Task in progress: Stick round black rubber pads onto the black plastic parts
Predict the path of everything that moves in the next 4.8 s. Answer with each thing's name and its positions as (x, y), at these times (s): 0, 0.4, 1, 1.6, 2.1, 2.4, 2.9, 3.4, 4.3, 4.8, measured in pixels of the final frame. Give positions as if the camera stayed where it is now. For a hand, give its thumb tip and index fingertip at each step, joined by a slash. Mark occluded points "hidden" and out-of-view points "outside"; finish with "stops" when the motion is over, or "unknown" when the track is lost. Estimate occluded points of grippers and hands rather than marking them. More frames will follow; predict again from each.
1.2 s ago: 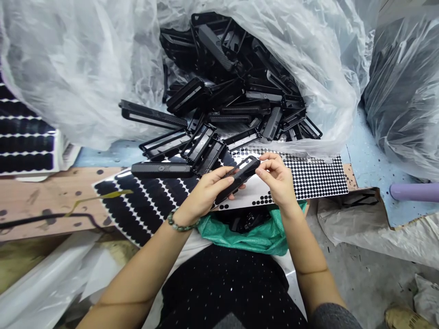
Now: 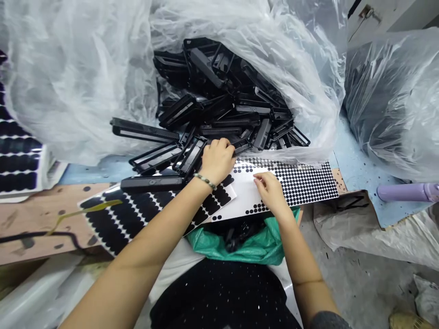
black plastic part: (235, 148) (214, 142) (229, 174) (219, 171) (222, 187) (223, 187) (225, 186) (230, 180) (241, 236) (241, 236)
black plastic part: (199, 166) (199, 166) (199, 166) (199, 166) (199, 166) (199, 166) (199, 166) (199, 166) (197, 158) (210, 179)
left hand: (234, 156)/(235, 154) (215, 148)/(215, 144) (230, 178)/(230, 172) (220, 172)/(219, 166) (225, 179)/(229, 175) (226, 182)/(230, 176) (227, 184)/(231, 178) (236, 188)/(233, 180) (201, 168)/(200, 166) (214, 175)/(216, 171)
right hand: (253, 180)/(248, 179) (252, 171)/(249, 170) (234, 176)/(237, 180) (232, 174)/(237, 174) (239, 169)/(243, 175) (238, 170)/(243, 177) (240, 172)/(245, 178) (241, 172)/(243, 175) (250, 175)/(246, 176) (235, 175)/(238, 175)

